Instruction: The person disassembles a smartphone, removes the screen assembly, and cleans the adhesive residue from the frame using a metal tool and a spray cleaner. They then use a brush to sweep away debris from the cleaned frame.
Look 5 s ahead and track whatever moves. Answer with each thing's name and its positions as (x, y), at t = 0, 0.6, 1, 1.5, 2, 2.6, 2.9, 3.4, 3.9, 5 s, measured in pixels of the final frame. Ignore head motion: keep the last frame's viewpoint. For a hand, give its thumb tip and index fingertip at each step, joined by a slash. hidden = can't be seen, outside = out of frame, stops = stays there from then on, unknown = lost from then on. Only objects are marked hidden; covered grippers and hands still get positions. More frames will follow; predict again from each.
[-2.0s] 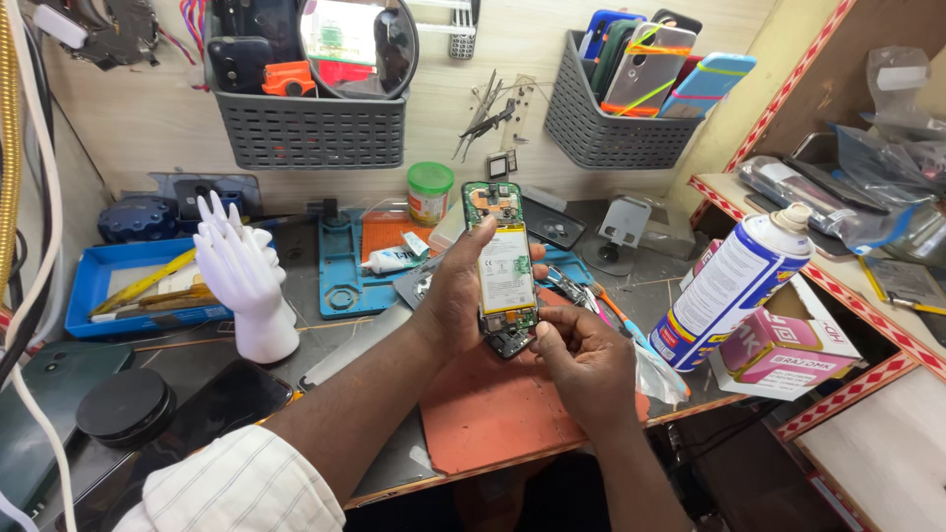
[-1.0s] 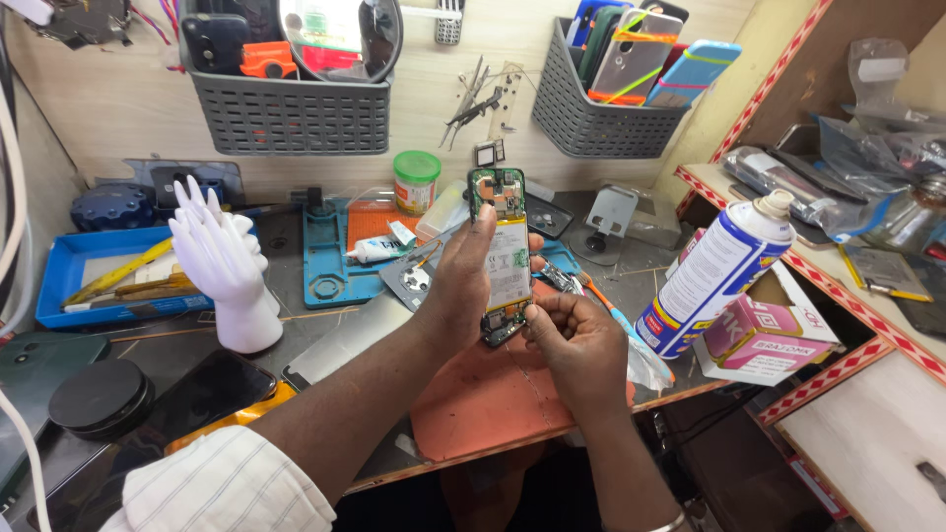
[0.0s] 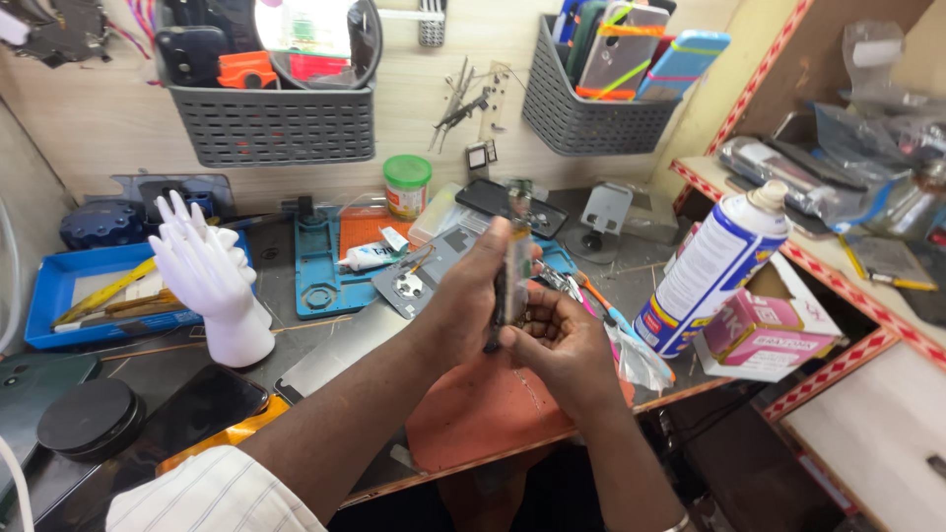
black smartphone with exposed internals: (510, 269) (539, 270) (535, 267) (554, 291) (503, 254) (509, 284) (477, 273) (462, 266) (520, 322) (525, 330)
silver metal precision knife: hidden hidden hidden hidden hidden (580, 317) (580, 317) (579, 324) (603, 309) (711, 328)
small black and silver phone component: (496, 341) (496, 341) (496, 341) (498, 338) (500, 336) (570, 291) (549, 277) stops
left hand: (487, 224)/(534, 249) (541, 290)/(534, 250) (539, 284)/(532, 247) (571, 331)/(538, 266) (543, 274)/(481, 201) (559, 281)/(499, 231) (514, 224)/(464, 220) (467, 182)/(486, 219) (563, 284)/(524, 274) (569, 309)/(546, 298)
right hand: (505, 332)/(512, 295) (520, 354)/(521, 304) (521, 351)/(524, 303) (521, 371)/(533, 324) (538, 334)/(538, 312) (561, 326)/(559, 320) (611, 309)/(607, 296) (598, 336)/(602, 330) (604, 325)/(623, 316) (644, 328)/(660, 313)

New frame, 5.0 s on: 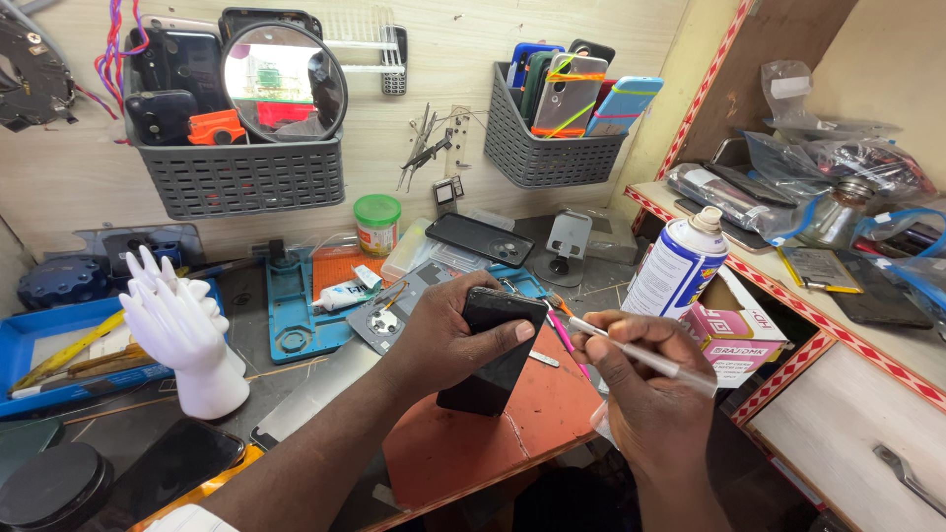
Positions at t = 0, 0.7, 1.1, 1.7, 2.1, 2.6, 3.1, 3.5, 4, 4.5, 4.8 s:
silver metal precision knife: (633, 352) (639, 472) outside (661, 473) (666, 344) (667, 328) (642, 325) (633, 327) (640, 321) (644, 298) (649, 298)
left hand: (529, 333)/(509, 323) (523, 327)/(507, 322) (529, 334)/(517, 310) (525, 312)/(503, 302) (503, 306)/(492, 298) (490, 286)/(498, 293) (489, 287)/(499, 292) (486, 283)/(499, 294) (471, 267)/(498, 298) (474, 270)/(497, 303) (479, 273)/(500, 307)
right hand: (601, 346)/(614, 331) (544, 374)/(561, 331) outside (635, 471)/(640, 457) (570, 330)/(576, 314) (568, 314)/(572, 308) (553, 309)/(555, 299) (549, 313)/(553, 304) (544, 306)/(552, 307) (560, 295)/(558, 296) (565, 296)/(566, 302)

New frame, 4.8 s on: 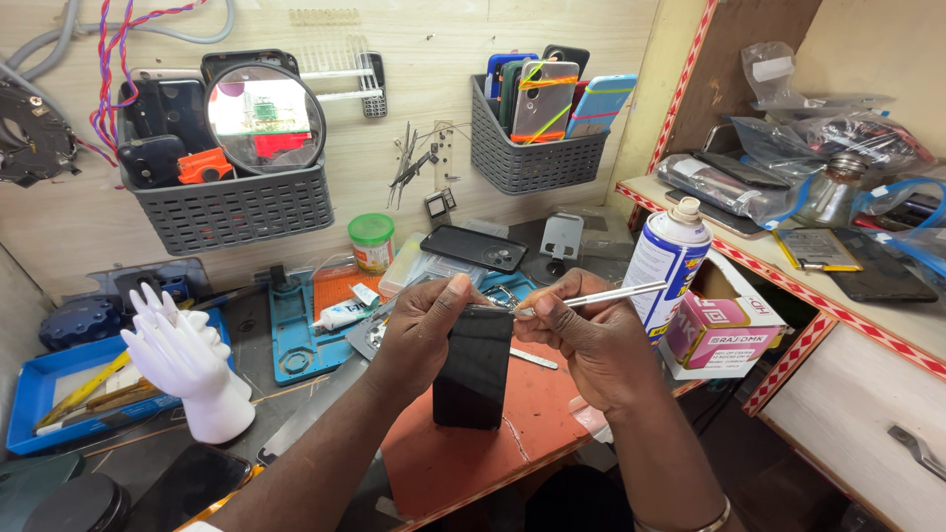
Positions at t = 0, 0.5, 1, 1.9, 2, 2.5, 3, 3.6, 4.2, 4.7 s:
black smartphone with exposed internals: (473, 368) (491, 372) (496, 370) (504, 375) (505, 375) (514, 360) (516, 361) (517, 361) (513, 368) (507, 373)
silver metal precision knife: (588, 299) (597, 303) (594, 304) (589, 303) (591, 309) (607, 351) (589, 374) (595, 355) (593, 366) (592, 371)
left hand: (463, 282)/(488, 313) (535, 349)/(505, 312) (530, 341)/(509, 307) (557, 344)/(512, 318) (560, 349)/(510, 317) (560, 384)/(525, 306) (569, 411)/(521, 313) (568, 414)/(522, 306) (580, 402)/(512, 325) (563, 402)/(510, 326)
right hand: (550, 297)/(553, 302) (555, 297)/(554, 303) (555, 296)/(553, 303) (550, 295)/(545, 308) (550, 303)/(542, 310) (552, 326)/(557, 326) (537, 341)/(551, 336) (538, 333)/(555, 328) (531, 345)/(548, 341) (527, 352)/(551, 349)

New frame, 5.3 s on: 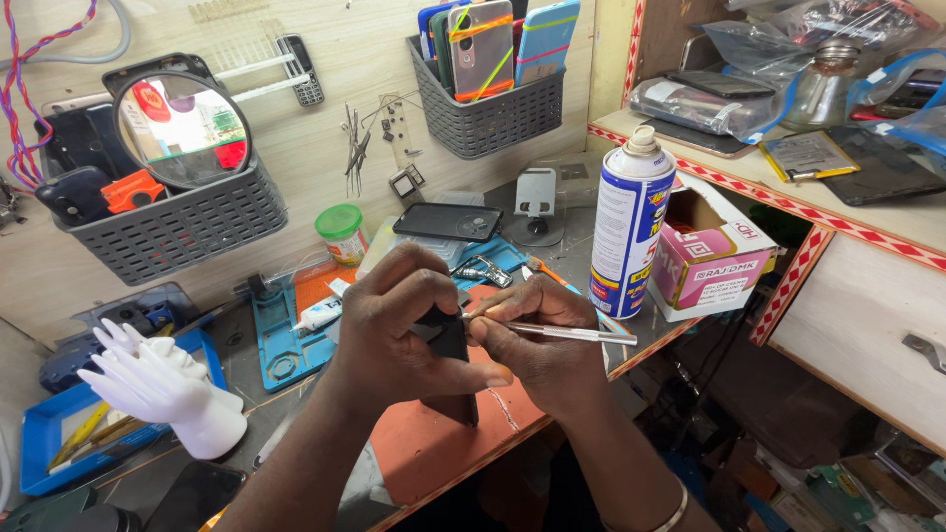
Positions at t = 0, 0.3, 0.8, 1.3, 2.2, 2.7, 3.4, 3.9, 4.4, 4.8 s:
black smartphone with exposed internals: (449, 359) (450, 353) (459, 356) (448, 373) (433, 383) (434, 382) (425, 385) (416, 391) (419, 380) (424, 380)
silver metal precision knife: (553, 331) (554, 330) (559, 336) (546, 365) (528, 400) (497, 424) (538, 365) (541, 350) (544, 364) (548, 353)
left hand: (506, 384)/(438, 310) (507, 382)/(437, 301) (525, 400)/(462, 303) (521, 384)/(436, 319) (511, 394)/(434, 322) (508, 391)/(443, 316) (496, 385)/(431, 317) (499, 386)/(421, 330) (487, 403)/(423, 324) (492, 402)/(425, 326)
right hand: (484, 327)/(505, 320) (483, 325)/(501, 318) (493, 326)/(510, 318) (476, 357)/(490, 338) (455, 348)/(474, 335) (449, 363)/(463, 342) (461, 336)/(474, 332) (466, 341)/(480, 328) (465, 346)/(481, 337) (472, 341)/(487, 330)

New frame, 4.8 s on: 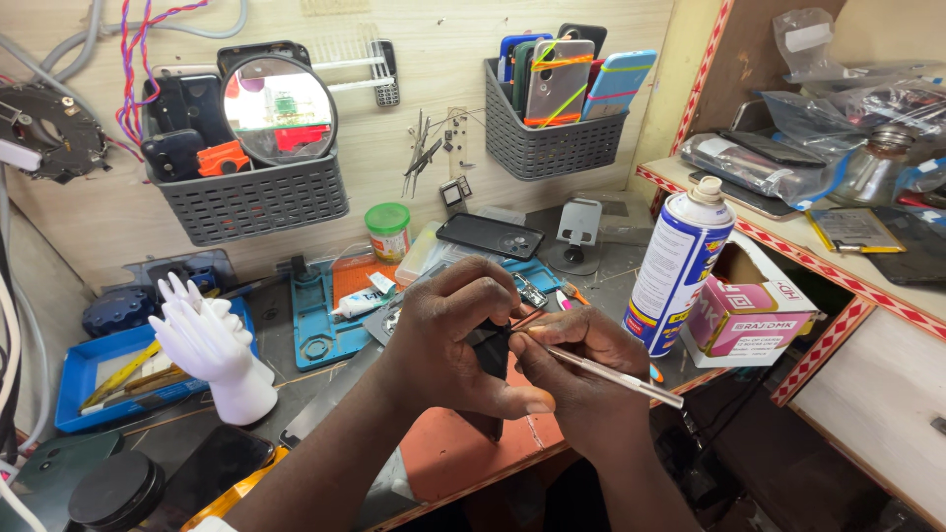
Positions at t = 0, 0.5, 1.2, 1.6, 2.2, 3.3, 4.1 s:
black smartphone with exposed internals: (486, 374) (486, 381) (486, 393) (474, 402) (464, 399) (468, 393) (487, 359)
silver metal precision knife: (600, 369) (586, 429) (576, 431) (573, 442) (578, 427) (563, 455) (554, 454)
left hand: (550, 405)/(493, 323) (554, 418)/(490, 332) (562, 411)/(506, 336) (544, 328)/(504, 331) (509, 359)/(472, 337) (505, 364)/(471, 338) (498, 394)/(468, 283)
right hand: (525, 346)/(541, 338) (522, 390)/(534, 365) (509, 381)/(520, 357) (507, 382)/(522, 376) (501, 399)/(509, 395) (495, 428)/(505, 432) (492, 433)/(510, 437)

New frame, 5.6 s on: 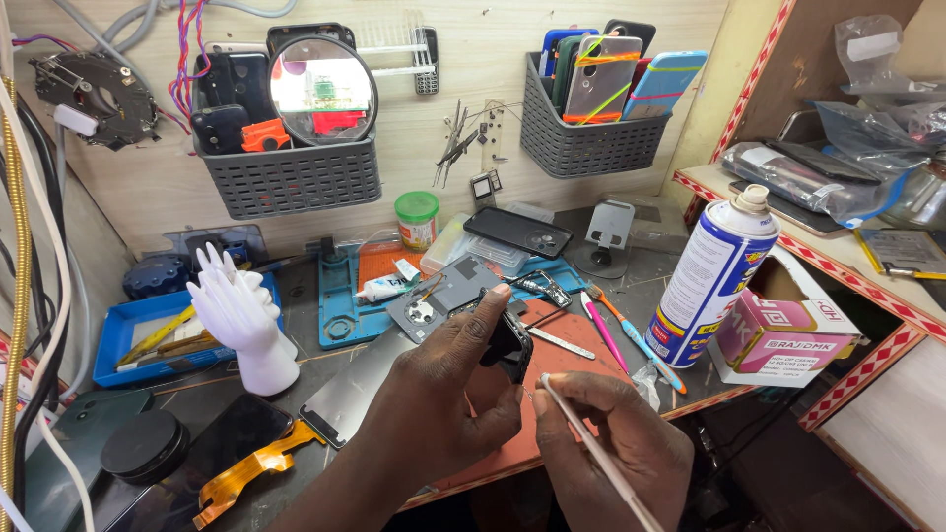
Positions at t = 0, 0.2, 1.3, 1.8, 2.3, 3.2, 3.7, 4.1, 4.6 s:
black smartphone with exposed internals: (501, 359) (500, 361) (492, 349) (502, 352) (499, 357) (472, 354) (470, 346) (468, 348) (458, 346)
silver metal precision knife: (594, 448) (605, 446) (813, 368) (601, 449) (609, 420) (606, 468) (558, 462) (579, 441) (573, 429)
left hand: (512, 399)/(497, 289) (513, 398)/(497, 288) (511, 399)/(465, 280) (519, 400)/(466, 282) (532, 405)/(484, 299) (486, 366)/(456, 300) (490, 356)/(458, 302) (488, 357)/(458, 313) (479, 359)/(446, 300)
right hand: (544, 396)/(559, 383) (546, 391)/(564, 380) (684, 259)/(689, 258) (542, 392)/(561, 378) (542, 394)/(547, 378) (545, 424)/(560, 412) (508, 421)/(515, 413) (518, 422)/(525, 414) (507, 416)/(513, 409)

